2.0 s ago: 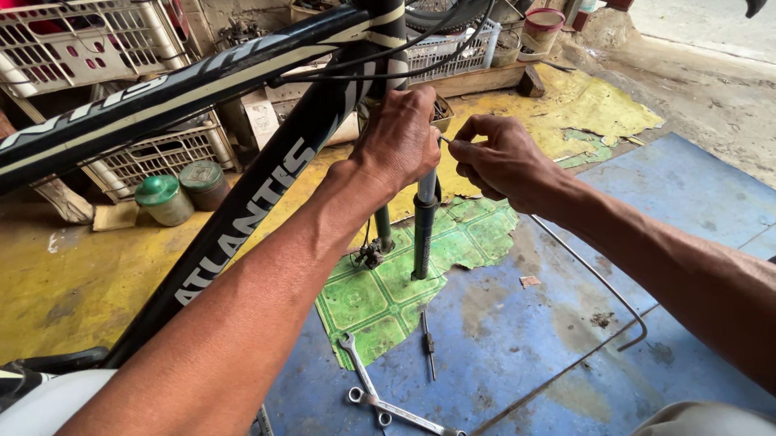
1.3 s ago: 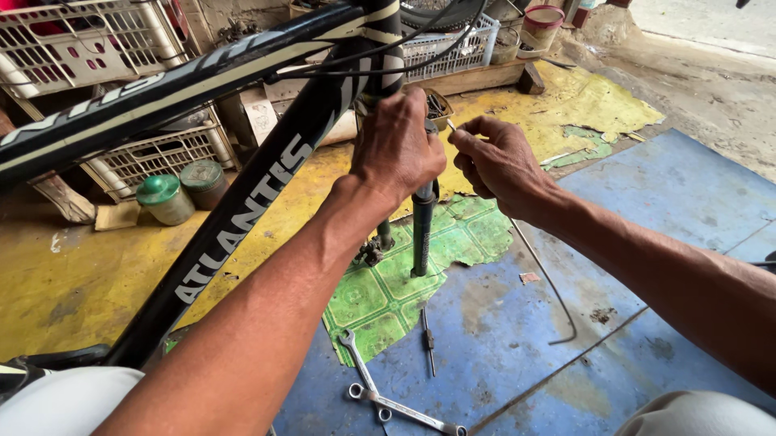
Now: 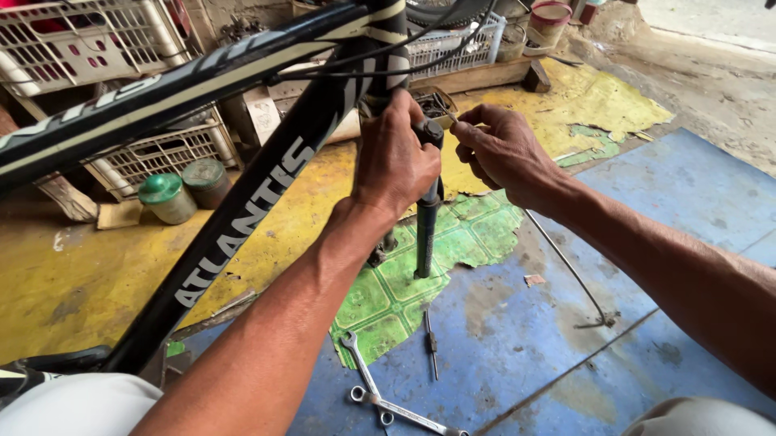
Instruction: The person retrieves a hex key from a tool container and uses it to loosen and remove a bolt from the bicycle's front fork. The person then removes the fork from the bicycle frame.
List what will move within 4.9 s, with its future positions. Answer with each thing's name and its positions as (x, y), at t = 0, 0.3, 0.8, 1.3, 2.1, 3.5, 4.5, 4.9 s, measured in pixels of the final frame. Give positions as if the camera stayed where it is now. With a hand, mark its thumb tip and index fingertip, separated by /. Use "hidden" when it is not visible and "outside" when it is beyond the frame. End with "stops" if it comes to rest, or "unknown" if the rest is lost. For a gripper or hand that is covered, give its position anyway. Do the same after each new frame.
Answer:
long bent metal rod: (536, 223) (501, 201) (486, 184) (493, 197) hidden (491, 176) (500, 173) (542, 205)
left hand: (427, 139)/(416, 123) (426, 147)/(414, 126) (431, 152)/(418, 117) (431, 152)/(417, 115) (440, 148)/(421, 114) (438, 154)/(429, 111) stops
right hand: (455, 125)/(456, 134) (427, 146)/(448, 125) (434, 140)/(438, 125) (430, 143)/(445, 126) (454, 137)/(467, 123) (449, 135)/(454, 130) (455, 139)/(454, 124) (482, 158)/(490, 160)

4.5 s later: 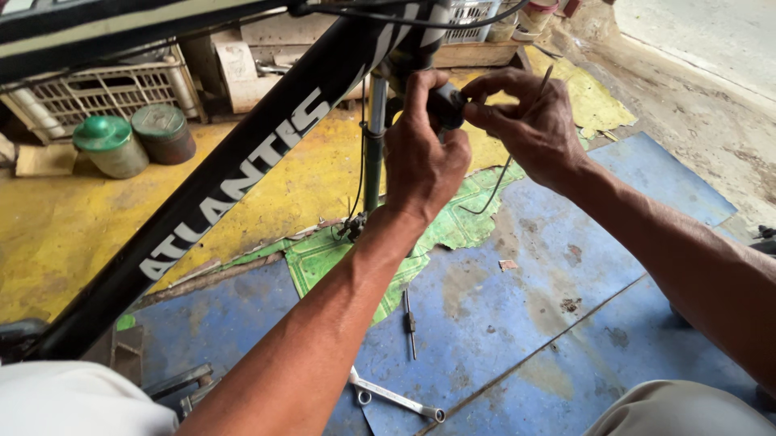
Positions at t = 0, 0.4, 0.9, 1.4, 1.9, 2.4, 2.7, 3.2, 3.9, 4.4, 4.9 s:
long bent metal rod: (510, 155) (543, 192) (554, 221) (564, 228) (512, 234) (511, 240) (524, 241) (558, 232) (538, 218) (521, 218) (497, 210)
small black fork cap: (457, 98) (457, 98) (457, 98) (457, 98) (457, 98) hidden hidden hidden hidden (459, 74) (457, 84)
left hand: (449, 125)/(447, 79) (452, 126)/(444, 84) (448, 115)/(448, 90) (426, 108)/(428, 113) (458, 104)/(448, 91) (447, 104)/(429, 108) (453, 102)/(432, 107) (456, 97)/(435, 102) (452, 82)/(437, 100) (457, 49)/(441, 85) (442, 48)/(452, 78)
right hand: (468, 113)/(467, 96) (490, 137)/(494, 140) (474, 123)/(475, 136) (466, 117)/(465, 130) (458, 114)/(457, 129) (461, 111)/(465, 124) (463, 111)/(472, 122) (462, 112)/(464, 125) (464, 103)/(463, 114) (467, 88)/(463, 93) (467, 107)/(460, 115)

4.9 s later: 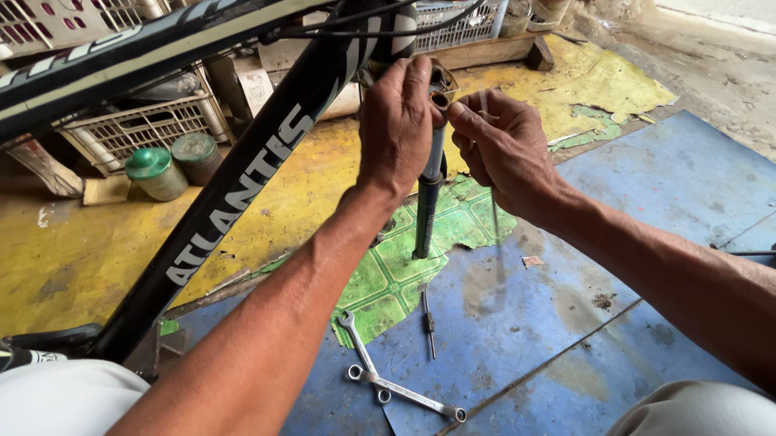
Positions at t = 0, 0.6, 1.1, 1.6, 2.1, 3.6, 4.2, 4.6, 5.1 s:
long bent metal rod: (495, 206) (479, 215) (477, 221) (485, 220) (490, 183) (534, 152) (500, 228) (472, 173) (520, 145)
small black fork cap: (436, 87) (447, 114) (445, 146) (436, 169) hidden (401, 229) (387, 302) (385, 308) (385, 308)
left hand: (422, 55)/(438, 82) (437, 107)/(449, 93) (437, 152)/(444, 132) (434, 157)/(427, 155) (428, 150)/(420, 148) (414, 227)/(411, 228) (386, 312)/(388, 302) (458, 188)/(472, 216) (478, 152)/(495, 172)
right hand: (454, 107)/(451, 116) (452, 121)/(447, 128) (453, 149)/(465, 155) (451, 152)/(448, 167) (440, 112)/(438, 83) (495, 73)/(498, 95) (481, 153)/(468, 184) (482, 162)/(486, 162) (519, 152)/(542, 135)

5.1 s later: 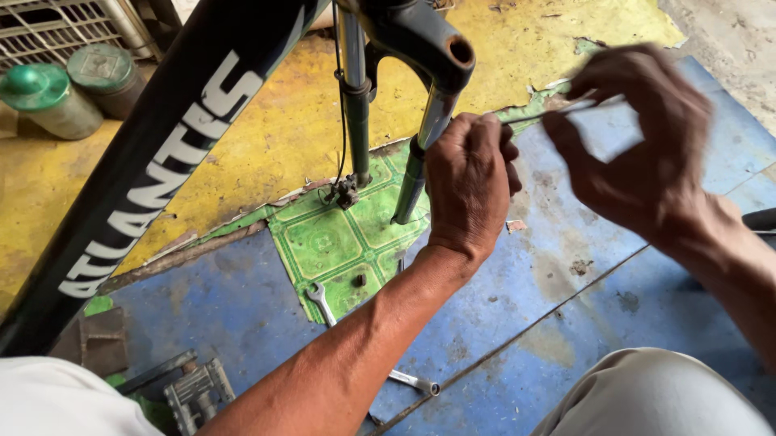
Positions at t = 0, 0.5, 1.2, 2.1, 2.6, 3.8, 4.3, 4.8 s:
long bent metal rod: (546, 114) (596, 65) outside outside outside outside outside outside
left hand: (489, 116)/(505, 142) (474, 93)/(500, 114) (467, 67)/(449, 41) (473, 63)/(460, 43) (451, 56)/(445, 45) outside (483, 25)/(471, 51) (432, 19)/(438, 4)
right hand: (546, 125)/(580, 104) (621, 61)/(589, 68) outside outside outside/(732, 13) (480, 22)/(499, 27) outside outside/(487, 27)

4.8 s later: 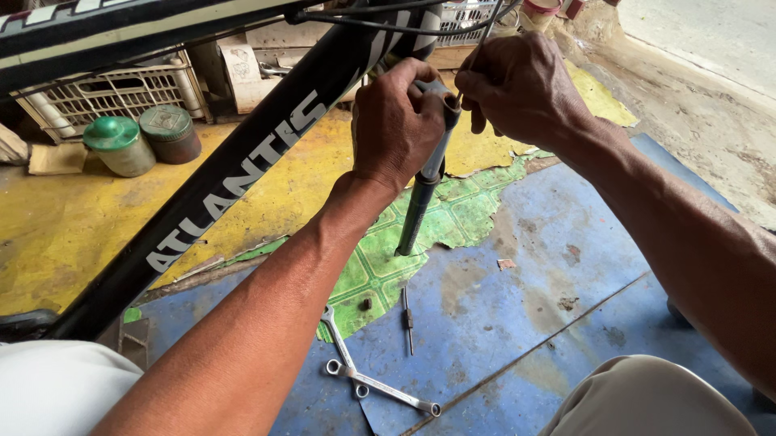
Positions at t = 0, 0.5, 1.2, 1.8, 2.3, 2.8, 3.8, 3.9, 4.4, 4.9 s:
long bent metal rod: (480, 42) (475, 46) (487, 38) (487, 36) (512, 23) (481, 52) (480, 47) (484, 46) (474, 57) (472, 63)
left hand: (433, 89)/(436, 81) (423, 102)/(422, 88) (429, 188)/(426, 173) (442, 181)/(434, 181) (440, 183)/(433, 185) (442, 183)/(433, 182) (438, 184)/(436, 169) (433, 185)/(435, 170) (421, 185)/(436, 163) (417, 214)/(407, 170)
right hand: (463, 75)/(469, 95) (470, 40)/(477, 60) (475, 43)/(476, 64) (488, 32)/(481, 50) outside (512, 3)/(497, 38) (467, 80)/(471, 93) (470, 69)/(470, 84) (457, 84)/(463, 95) (459, 89)/(460, 97)

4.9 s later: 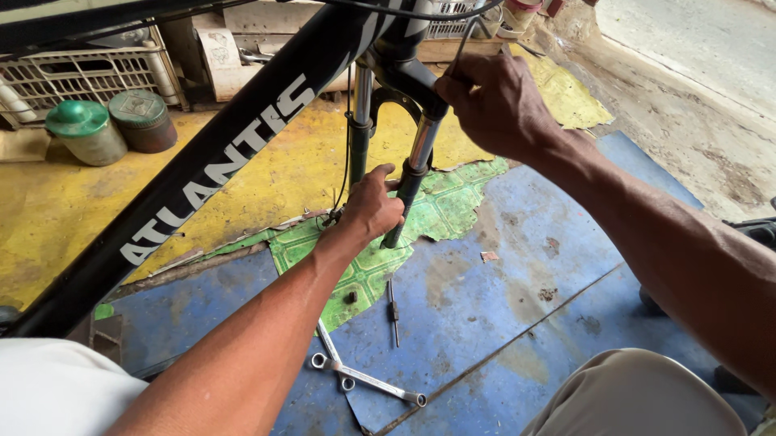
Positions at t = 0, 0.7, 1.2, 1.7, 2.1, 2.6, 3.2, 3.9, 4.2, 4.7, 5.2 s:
long bent metal rod: (461, 51) (467, 47) (492, 11) outside (473, 213) (423, 281) (381, 321) (381, 321) (381, 321) (371, 321) hidden
left hand: (402, 205)/(392, 162) (415, 180)/(412, 163) (420, 175)/(415, 166) (418, 175)/(415, 166) (413, 172)/(417, 163) (413, 174)/(415, 158) (427, 178)/(415, 167) (428, 177)/(414, 168) (425, 178)/(414, 168) stops
right hand: (446, 79)/(447, 87) (479, 10)/(480, 40) outside outside (478, 123)/(471, 140) (409, 258)/(419, 270) (414, 199)/(431, 170) (415, 194)/(423, 189) (418, 296)/(422, 292) (421, 335)/(422, 331) (428, 247)/(400, 271)

